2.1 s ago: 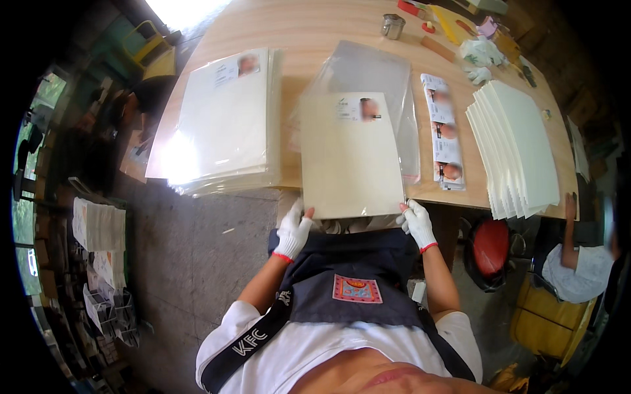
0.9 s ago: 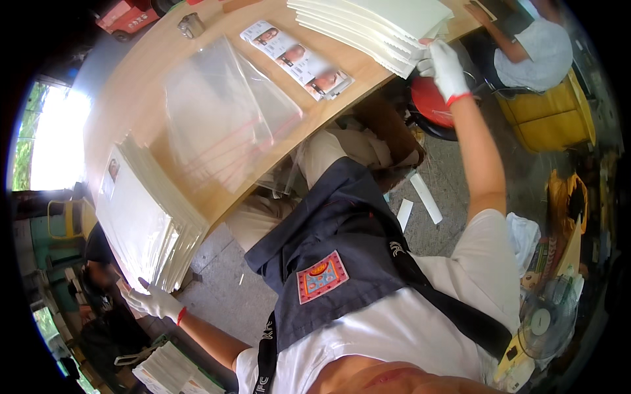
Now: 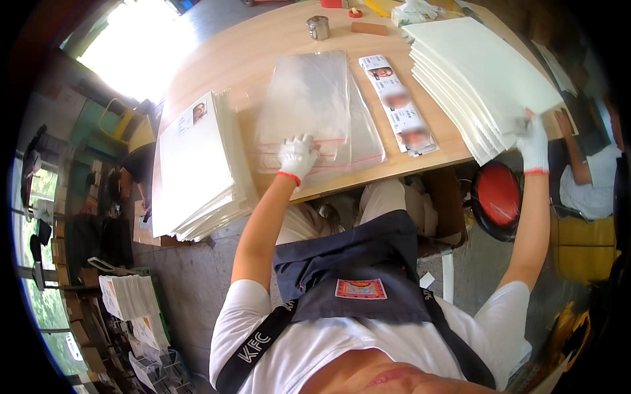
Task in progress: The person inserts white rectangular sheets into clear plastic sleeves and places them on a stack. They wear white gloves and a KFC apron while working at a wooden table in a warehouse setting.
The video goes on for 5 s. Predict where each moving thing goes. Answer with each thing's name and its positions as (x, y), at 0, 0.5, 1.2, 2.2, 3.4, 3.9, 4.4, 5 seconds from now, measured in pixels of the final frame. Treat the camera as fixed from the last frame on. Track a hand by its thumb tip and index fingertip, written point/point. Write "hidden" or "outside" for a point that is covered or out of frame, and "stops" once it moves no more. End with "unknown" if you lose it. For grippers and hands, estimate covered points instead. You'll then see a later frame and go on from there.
white rectangular sheet: (485, 75) (383, 196) (372, 176) (326, 136) (320, 139) (318, 144) (320, 143) (324, 163)
clear plastic sleeve: (306, 110) (306, 112) (307, 111) (318, 136) (318, 144) (315, 149) (320, 145) (324, 162)
left hand: (313, 153)/(311, 140) (295, 156)/(301, 147) (297, 160)/(289, 142) (345, 208)/(349, 206) (310, 219)/(314, 218) (309, 223)/(311, 225) (312, 219)/(312, 213) (284, 220)/(284, 221)
right hand: (530, 111)/(525, 106) (453, 201)/(438, 191) (423, 218)/(414, 210) (364, 186)/(353, 185) (322, 221)/(324, 215) (451, 182)/(448, 186) (395, 190)/(388, 174) (392, 174)/(397, 179)

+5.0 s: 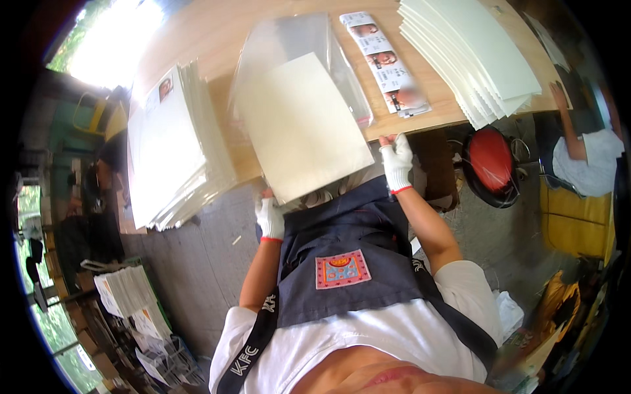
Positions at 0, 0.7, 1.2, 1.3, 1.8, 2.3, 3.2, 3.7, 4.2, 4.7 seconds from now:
strip of portrait labels: (383, 62) (381, 61) (387, 79) (383, 80) (378, 90) (371, 86) (378, 88) (378, 72) (383, 65) (383, 65)
left hand: (266, 191)/(266, 192) (368, 133)/(371, 132) (375, 126)/(379, 126) (380, 126)/(382, 127) (387, 128)/(389, 128) (383, 117)/(384, 116) (376, 126)/(380, 123) (379, 126)/(384, 125) (298, 109)/(299, 101) (293, 90)/(285, 80)
right hand: (380, 137)/(386, 141) (396, 115)/(398, 111) (396, 112)/(399, 101) (394, 118)/(392, 101) (392, 135)/(394, 127) (388, 116)/(391, 116) (392, 96)/(392, 95) outside (323, 68)/(317, 61) (331, 78)/(328, 73)

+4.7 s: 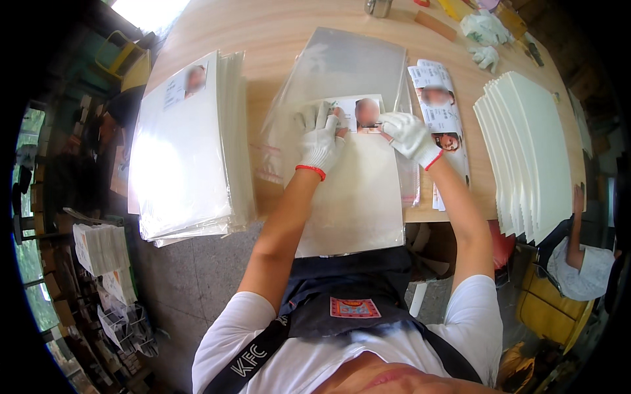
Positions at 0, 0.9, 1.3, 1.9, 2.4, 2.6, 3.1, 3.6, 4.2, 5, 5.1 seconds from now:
white rectangular sheet: (347, 172) (344, 172) (330, 169) (188, 140) (180, 139) stops
clear plastic sleeve: (347, 172) (344, 172) (330, 169) (188, 140) (180, 139) stops
portrait label sticker: (353, 114) (356, 111) (351, 109) (206, 67) (196, 75) stops
white rectangular sheet: hidden (544, 160) (544, 160) (544, 160) (547, 153) (547, 151) (531, 149) (421, 236) (410, 224) (365, 139) (356, 140)
clear plastic sleeve: hidden hidden hidden (341, 114) (341, 114) (341, 114) (345, 118) (344, 118) (356, 123) (358, 135) (353, 147)
left hand: (341, 129)/(336, 113) (297, 239)/(285, 231) (282, 251)/(273, 248) (165, 209)/(157, 193) (228, 235)/(216, 230) (309, 204)/(317, 189) (339, 160)/(341, 147) (313, 144)/(316, 137) (329, 170)/(328, 146) (367, 223)/(369, 219) (360, 233)/(365, 225)
right hand: (387, 132)/(386, 124) (411, 222)/(418, 229) (389, 239)/(387, 240) (300, 201)/(295, 201) (547, 221)/(538, 215) (559, 201)/(548, 201) (553, 227)/(550, 217) (461, 287)/(455, 268) (433, 288)/(425, 278) (376, 204)/(367, 203) (369, 212)/(358, 213)

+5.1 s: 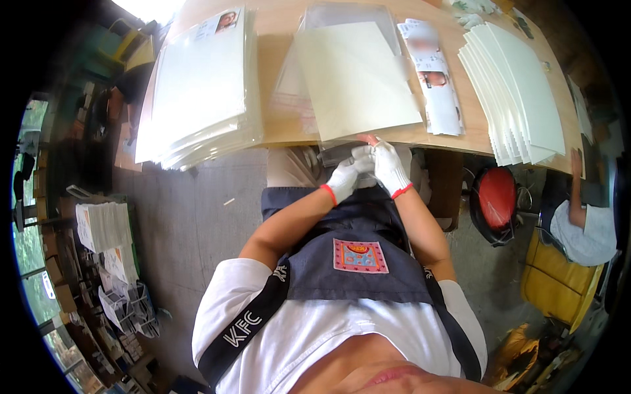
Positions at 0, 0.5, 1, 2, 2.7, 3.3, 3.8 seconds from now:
strip of portrait labels: (432, 77) (432, 77) (432, 77) (437, 85) (433, 83) (441, 99) (432, 90)
white rectangular sheet: (357, 81) (362, 81) (363, 89) (346, 102) (345, 93) stops
clear plastic sleeve: (355, 85) (361, 85) (362, 93) (346, 102) (345, 93) stops
portrait label sticker: (431, 71) (431, 71) (431, 71) (431, 71) (431, 81) (444, 94) (434, 85)
left hand: (363, 165)/(367, 159) (320, 160)/(327, 161) (308, 163)/(309, 155) (288, 139)/(285, 136) (413, 109)/(411, 104) (414, 116)/(416, 110) (427, 107)/(425, 104)
right hand: (371, 138)/(360, 142) (331, 162)/(334, 157) (443, 231)/(446, 231) (439, 139)/(444, 129) (441, 138)/(446, 138) (433, 149)/(436, 141) (435, 106)/(435, 102)

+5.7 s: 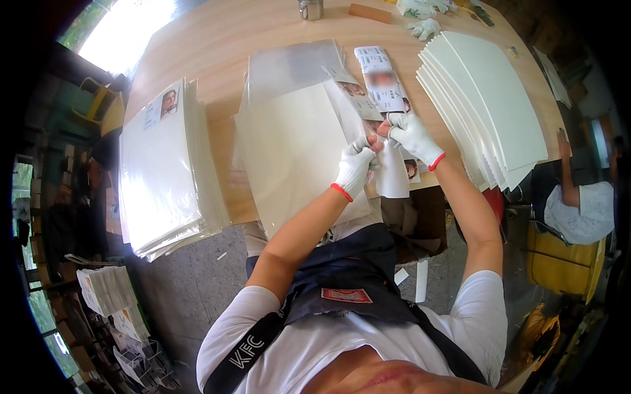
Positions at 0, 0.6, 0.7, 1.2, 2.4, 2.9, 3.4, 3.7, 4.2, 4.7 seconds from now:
strip of portrait labels: (377, 133) (377, 136) (377, 137) (389, 138) (387, 108) stops
white rectangular sheet: (298, 156) (298, 156) (298, 156) (298, 156) (298, 156) (298, 156) (299, 162) (302, 159) (143, 168) (151, 184)
clear plastic sleeve: (298, 156) (298, 156) (298, 156) (298, 156) (298, 156) (298, 156) (299, 162) (302, 159) (143, 168) (151, 184)
portrait label sticker: (372, 116) (373, 120) (373, 120) (406, 101) (302, 114) (301, 111) (296, 112) (296, 111) (140, 82) (151, 120)
left hand: (378, 143)/(376, 142) (375, 145)/(374, 142) (375, 146)/(373, 143) (373, 154)/(369, 136) (294, 124)/(288, 109) (295, 128)/(284, 109) (272, 196)/(253, 183) (275, 221)/(268, 212) (128, 240)/(125, 229) (143, 251)/(137, 245)
right hand: (385, 132)/(381, 130) (383, 132)/(386, 131) (383, 133)/(386, 133) (413, 82)/(412, 83) (334, 117)/(325, 112) (285, 122)/(283, 103) (376, 166)/(385, 161) (378, 196)/(376, 201) (240, 181)/(241, 185) (348, 173)/(340, 174)

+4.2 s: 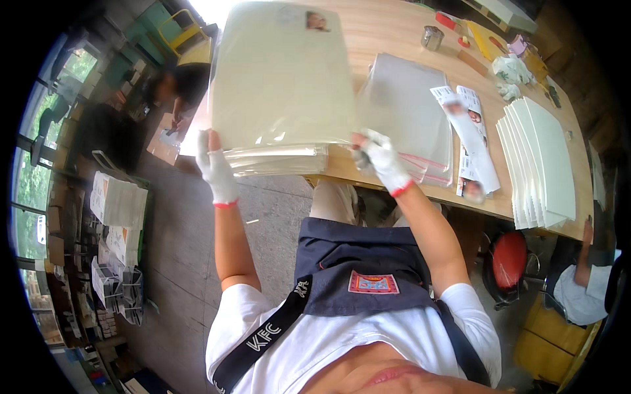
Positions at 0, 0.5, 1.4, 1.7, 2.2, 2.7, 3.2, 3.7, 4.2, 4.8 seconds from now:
white rectangular sheet: (283, 79) (282, 96) stops
clear plastic sleeve: (283, 79) (282, 96) stops
portrait label sticker: (303, 19) (294, 53) stops
white rectangular sheet: (550, 158) (550, 158) (556, 150) (532, 159) (450, 213) (451, 199) (435, 197) (406, 134) (407, 133) (403, 140)
clear plastic sleeve: (406, 116) (406, 116) (417, 116) (407, 117) (408, 117) (420, 113) (411, 118) (410, 137) (412, 138) (412, 145)
left hand: (214, 137)/(214, 127) (207, 165)/(200, 158) (373, 154)/(383, 140) (376, 145)/(386, 137) (367, 136)/(375, 131) (385, 145)/(404, 131) (416, 182)/(410, 172) (389, 205)/(395, 204) (361, 197)/(364, 199) (350, 193)/(353, 190)
right hand: (356, 136)/(352, 141) (444, 164)/(435, 165) (572, 194)/(568, 191) (559, 225)/(555, 215) (480, 269)/(475, 257) (468, 260)/(462, 250) (445, 253)/(439, 248) (409, 198)/(400, 195) (373, 201)/(377, 198) (453, 253)/(459, 249)

